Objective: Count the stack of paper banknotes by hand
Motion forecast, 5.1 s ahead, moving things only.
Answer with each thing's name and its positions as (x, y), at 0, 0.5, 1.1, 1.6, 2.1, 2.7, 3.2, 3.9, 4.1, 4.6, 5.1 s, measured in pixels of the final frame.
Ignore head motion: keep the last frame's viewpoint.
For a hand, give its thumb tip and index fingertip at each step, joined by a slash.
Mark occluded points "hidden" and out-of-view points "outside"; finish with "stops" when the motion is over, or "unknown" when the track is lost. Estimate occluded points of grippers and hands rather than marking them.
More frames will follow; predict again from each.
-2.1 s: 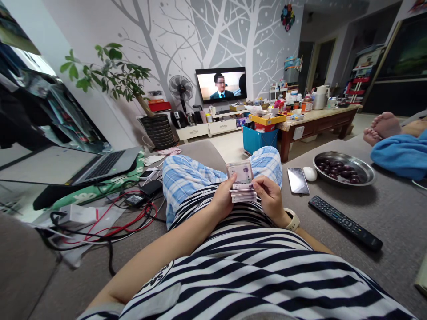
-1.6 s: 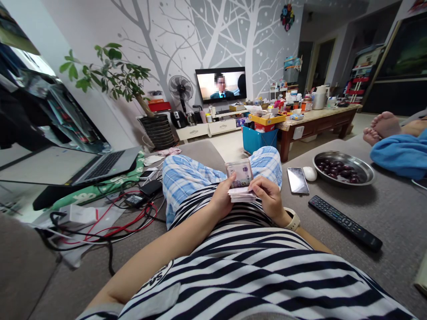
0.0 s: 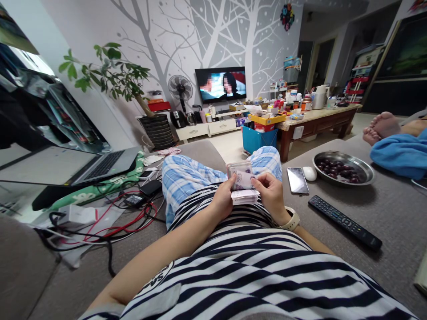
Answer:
right hand: (252, 179)/(255, 185) (251, 181)/(254, 186) (252, 182)/(251, 186) (254, 181)/(253, 189) (255, 181)/(252, 193) (251, 180)/(257, 186) (252, 179)/(256, 186) (252, 180)/(254, 186) stops

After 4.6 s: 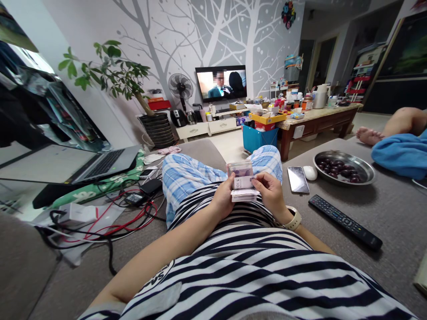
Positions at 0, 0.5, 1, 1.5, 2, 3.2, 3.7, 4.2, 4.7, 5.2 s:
stack of purple paper banknotes: (242, 181) (242, 181) (242, 183) (244, 181) (248, 188) (247, 189) (247, 187) (242, 187) (240, 187) (239, 186)
left hand: (237, 173)/(245, 172) (236, 172)/(244, 172) (236, 173)/(246, 171) (238, 171)/(247, 175) (245, 185)/(242, 179) (241, 178)/(243, 182) (242, 175)/(250, 180) (237, 174)/(240, 175) stops
right hand: (252, 180)/(253, 185) (252, 181)/(253, 186) (255, 180)/(253, 193) (249, 180)/(248, 178) (250, 179)/(249, 180) (251, 180)/(252, 185) (251, 178)/(249, 181) (248, 175)/(250, 172) (248, 176)/(255, 184) (249, 179)/(251, 181)

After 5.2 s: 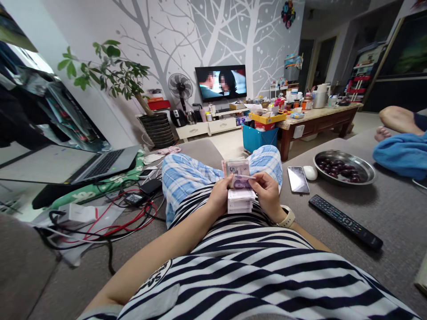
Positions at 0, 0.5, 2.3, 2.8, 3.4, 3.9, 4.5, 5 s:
right hand: (249, 179)/(251, 180) (253, 176)/(252, 181) (274, 197)/(272, 194) (251, 176)/(255, 186) (249, 174)/(254, 182) (249, 179)/(251, 183) (253, 181)/(249, 193) (239, 192)/(240, 177)

